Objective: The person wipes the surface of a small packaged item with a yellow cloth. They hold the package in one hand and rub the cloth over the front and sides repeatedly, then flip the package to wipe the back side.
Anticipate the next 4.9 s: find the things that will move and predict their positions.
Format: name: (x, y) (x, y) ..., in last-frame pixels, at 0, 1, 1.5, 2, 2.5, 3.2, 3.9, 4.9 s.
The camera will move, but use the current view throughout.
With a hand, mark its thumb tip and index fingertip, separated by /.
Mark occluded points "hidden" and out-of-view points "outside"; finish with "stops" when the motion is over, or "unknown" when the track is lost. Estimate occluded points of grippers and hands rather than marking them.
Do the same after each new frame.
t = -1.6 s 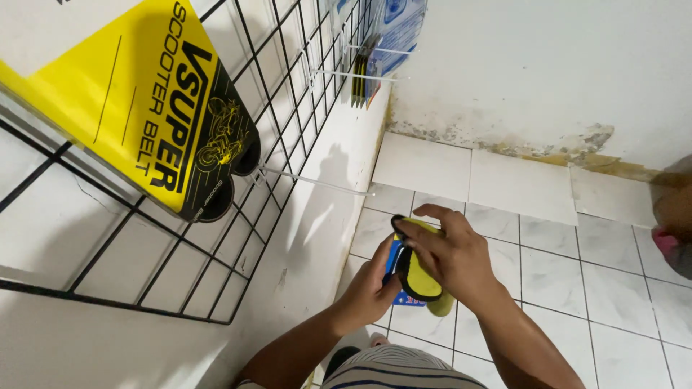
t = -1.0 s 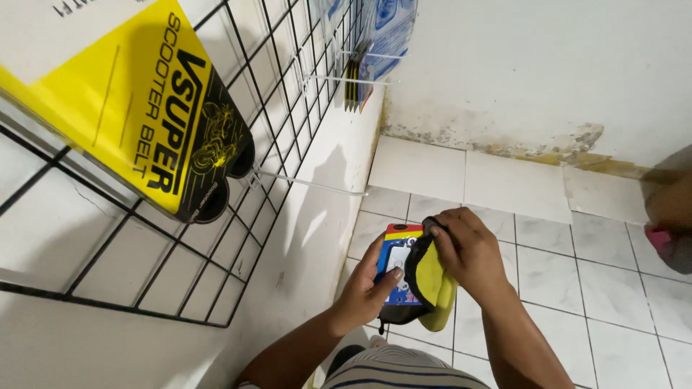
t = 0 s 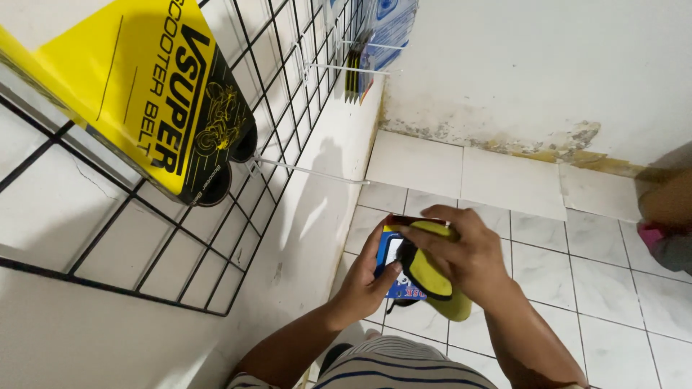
blue brake pad package: (396, 259) (395, 255) (399, 250) (397, 251) (400, 246) (401, 249) (400, 247) (398, 245)
left hand: (402, 267)/(392, 219) (395, 267)/(390, 223) (399, 266)/(399, 232) (396, 263)/(392, 224) (397, 264)/(396, 230) stops
right hand: (421, 235)/(408, 231) (430, 222)/(419, 219) (419, 229)/(420, 225) (439, 215)/(443, 208) (422, 228)/(417, 212) (418, 232)/(415, 224) (422, 233)/(417, 227) (420, 225)/(413, 208)

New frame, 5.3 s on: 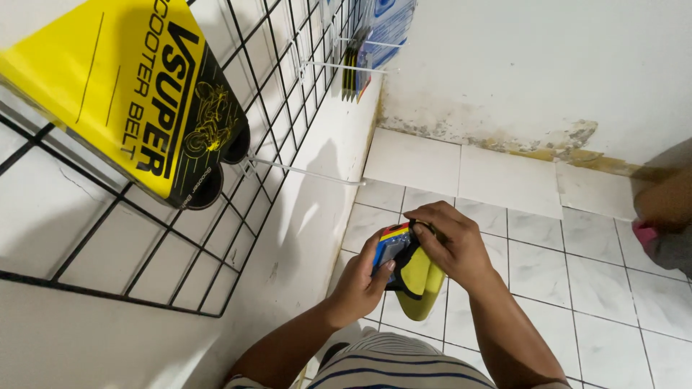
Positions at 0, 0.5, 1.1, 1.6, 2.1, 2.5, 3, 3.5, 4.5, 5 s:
blue brake pad package: (393, 247) (393, 249) (392, 244) (392, 245) (391, 247) (374, 235) (371, 232) (370, 233) (374, 234) (374, 239)
yellow and gray cloth: (418, 276) (421, 272) (420, 270) (415, 271) (422, 269) (412, 285) (405, 290) (410, 290) (411, 296) (404, 286)
left hand: (390, 266)/(393, 231) (390, 266)/(394, 232) (388, 264)/(392, 227) (388, 264)/(388, 227) (382, 258)/(376, 220) (368, 249)/(356, 211) (363, 243)/(351, 207) (365, 246)/(351, 211) (369, 246)/(352, 210) (370, 248)/(357, 211)
right hand: (417, 230)/(409, 216) (417, 229)/(408, 226) (411, 228)/(405, 219) (416, 225)/(409, 211) (442, 220)/(434, 208) (408, 247)/(405, 243) (403, 250)/(400, 247) (404, 248)/(401, 244) (398, 258)/(391, 252) (392, 257)/(386, 255)

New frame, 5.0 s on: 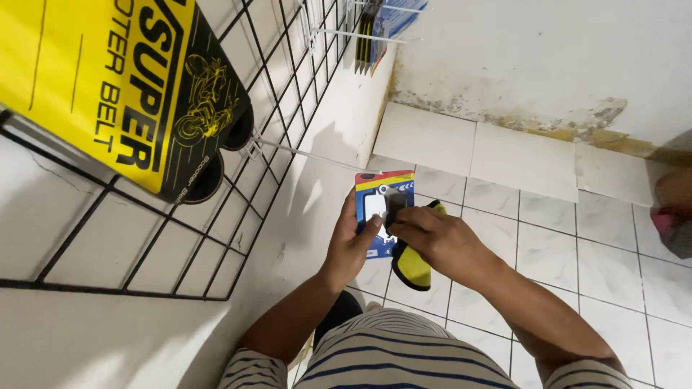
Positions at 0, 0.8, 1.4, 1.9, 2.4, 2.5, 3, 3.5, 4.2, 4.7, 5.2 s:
blue brake pad package: (384, 213) (392, 220) (396, 227) (397, 230) (391, 228) (393, 230) (390, 224) (370, 202) (417, 247) (398, 215) (385, 200)
yellow and gray cloth: (414, 261) (428, 261) (430, 256) (427, 250) (419, 262) (424, 255) (422, 260) (423, 277) (466, 253) (455, 222) (440, 229)
left hand: (379, 222)/(367, 183) (390, 229)/(381, 187) (389, 232)/(379, 188) (392, 238)/(385, 194) (388, 235)/(379, 190) (387, 238)/(379, 196) (382, 233)/(368, 189) (365, 214)/(347, 181) (384, 248)/(413, 240) (394, 233)/(394, 204) (391, 225)/(382, 190)
right hand: (403, 232)/(396, 229) (413, 230)/(406, 232) (427, 219)/(414, 212) (423, 222)/(412, 218) (413, 230)/(404, 231) (424, 217)/(415, 214) (421, 213)/(415, 203) (429, 235)/(426, 225) (445, 213)/(435, 212) (487, 164)/(493, 166) (458, 199)/(473, 193)

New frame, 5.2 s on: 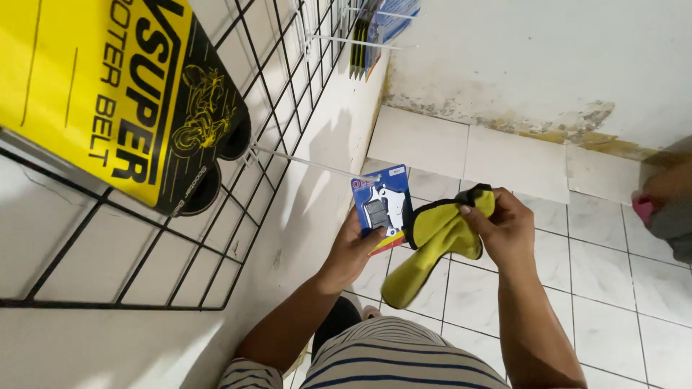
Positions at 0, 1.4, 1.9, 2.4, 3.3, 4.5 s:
blue brake pad package: (382, 210) (389, 214) (387, 211) (379, 216) (394, 227) (391, 217)
yellow and gray cloth: (437, 239) (409, 237) (406, 233) (404, 216) (411, 243) (415, 253)
left hand: (388, 234)/(378, 199) (390, 245)/(390, 204) (390, 246)/(389, 205) (391, 247)/(395, 205) (399, 260)/(406, 216) (387, 245)/(377, 197)
right hand: (454, 208)/(470, 202) (396, 253)/(398, 233) (391, 250)/(405, 233) (392, 241)/(396, 231) (412, 197)/(414, 205) (425, 210)/(424, 206)

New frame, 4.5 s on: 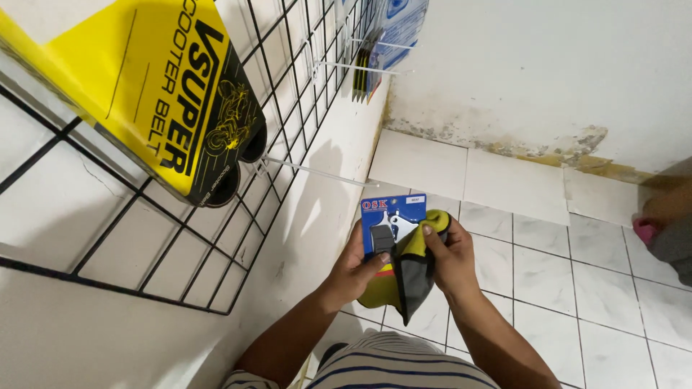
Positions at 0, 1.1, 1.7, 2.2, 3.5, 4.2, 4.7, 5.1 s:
blue brake pad package: (390, 232) (382, 219) (385, 223) (377, 217) (378, 223) (371, 219) (368, 216) (360, 212)
yellow and gray cloth: (414, 268) (405, 256) (401, 266) (395, 274) (428, 239) (402, 262) (403, 268) (391, 274)
left hand: (387, 259)/(378, 213) (378, 250)/(367, 205) (383, 255)/(376, 215) (379, 249)/(362, 208) (372, 247)/(356, 201) (368, 240)/(349, 198) (366, 243)/(332, 190) (362, 234)/(320, 201)
right hand: (423, 226)/(422, 223) (412, 266)/(404, 253) (405, 260)/(397, 249) (397, 273)/(389, 261) (454, 213)/(442, 193) (409, 247)/(405, 237) (413, 266)/(405, 256) (393, 263)/(387, 252)

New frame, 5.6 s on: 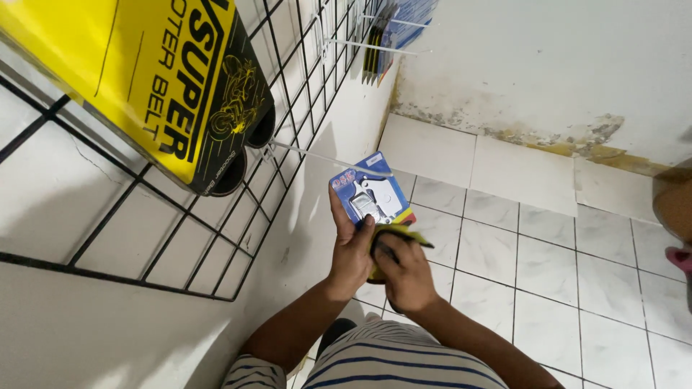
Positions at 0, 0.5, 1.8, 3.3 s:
blue brake pad package: (372, 197) (374, 201) (427, 212) (409, 220)
yellow and gray cloth: (389, 247) (419, 247) (466, 203) (433, 202)
left hand: (374, 218)/(330, 187) (374, 220)/(333, 184) (416, 232)/(397, 177) (412, 243)/(411, 190)
right hand: (383, 262)/(371, 250) (429, 242)/(422, 225) (453, 217)/(448, 206) (420, 224)/(426, 197)

